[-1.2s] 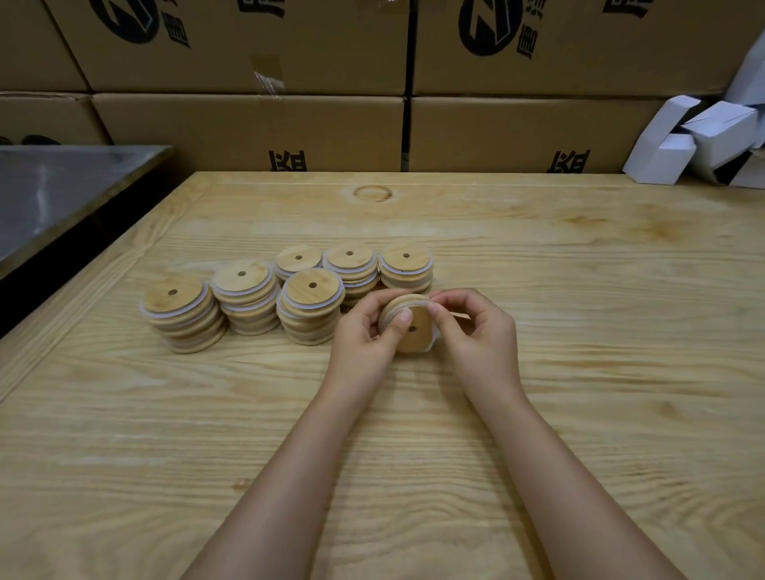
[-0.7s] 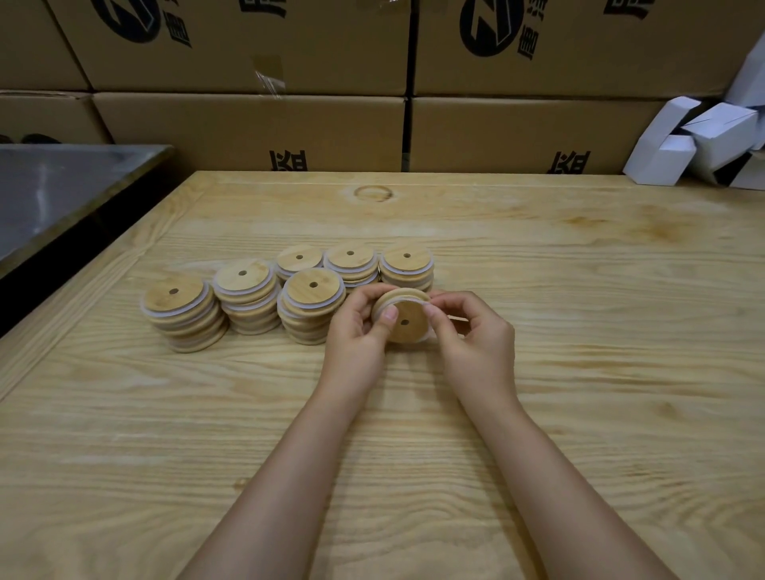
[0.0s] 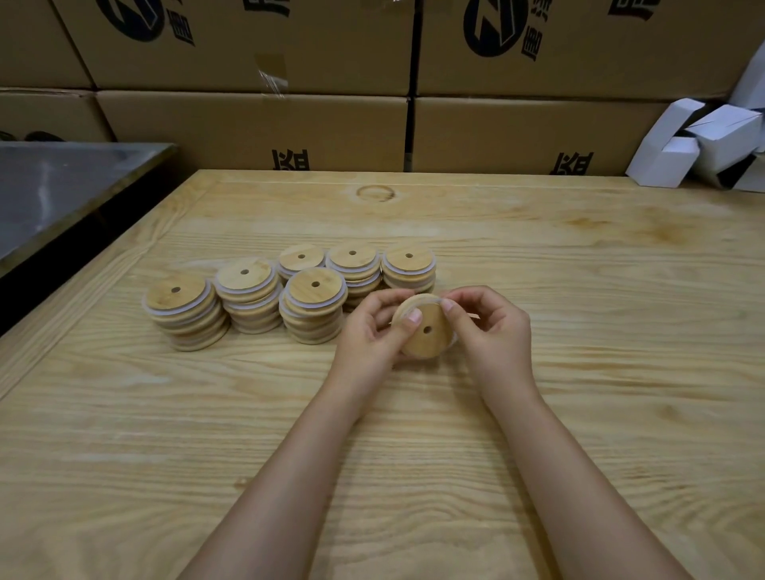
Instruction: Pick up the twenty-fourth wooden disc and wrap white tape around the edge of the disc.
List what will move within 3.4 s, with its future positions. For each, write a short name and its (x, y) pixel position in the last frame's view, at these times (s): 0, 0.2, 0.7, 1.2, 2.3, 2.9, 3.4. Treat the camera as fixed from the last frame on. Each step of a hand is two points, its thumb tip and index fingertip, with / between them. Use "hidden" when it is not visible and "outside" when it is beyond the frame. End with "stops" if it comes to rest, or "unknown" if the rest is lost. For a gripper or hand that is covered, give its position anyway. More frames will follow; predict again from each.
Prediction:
wooden disc with white edge band: (424, 328) (415, 328) (407, 320) (399, 314) (396, 331) (454, 266) (416, 248)
left hand: (417, 313)/(416, 296) (409, 308)/(413, 294) (400, 311)/(406, 290) (381, 292)/(393, 284) (391, 311)/(406, 292) (401, 302)/(410, 294) (413, 319)/(422, 302)
right hand: (442, 302)/(443, 303) (426, 307)/(427, 306) (429, 305)/(431, 305) (434, 304)/(432, 305) (422, 310)/(419, 313) (483, 257)/(473, 245) (435, 231)/(430, 236)

